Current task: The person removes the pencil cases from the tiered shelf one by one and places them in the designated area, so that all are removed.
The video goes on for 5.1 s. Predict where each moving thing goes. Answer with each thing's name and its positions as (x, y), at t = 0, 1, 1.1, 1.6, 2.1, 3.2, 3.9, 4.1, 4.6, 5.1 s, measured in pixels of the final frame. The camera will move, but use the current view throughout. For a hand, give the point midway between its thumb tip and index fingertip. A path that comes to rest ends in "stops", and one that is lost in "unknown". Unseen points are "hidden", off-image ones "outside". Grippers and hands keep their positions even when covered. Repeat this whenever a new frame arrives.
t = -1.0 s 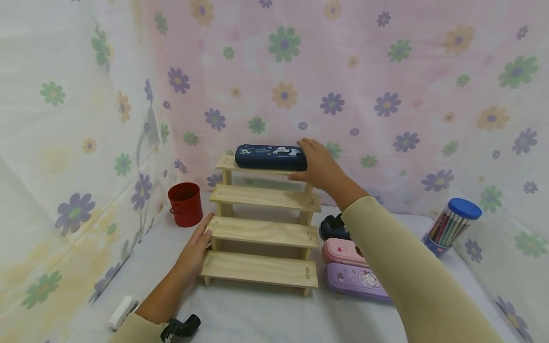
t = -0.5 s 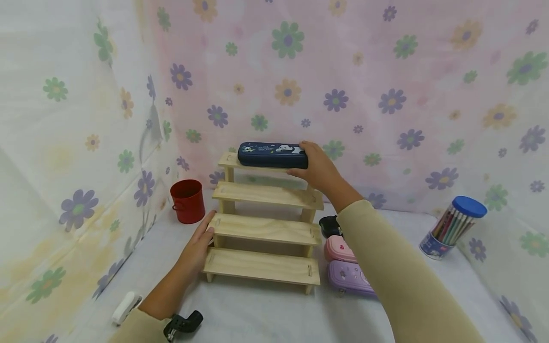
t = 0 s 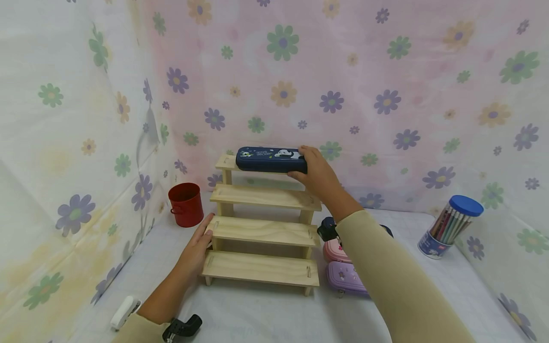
navy panda pencil case: (272, 159) (283, 167) (286, 169) (311, 185) (329, 207) (366, 240) (371, 282) (375, 290) (378, 302) (380, 309)
right hand: (298, 160) (310, 170) (315, 172) (340, 190) (356, 212) (389, 255) (401, 285) (404, 292) (407, 305) (408, 314)

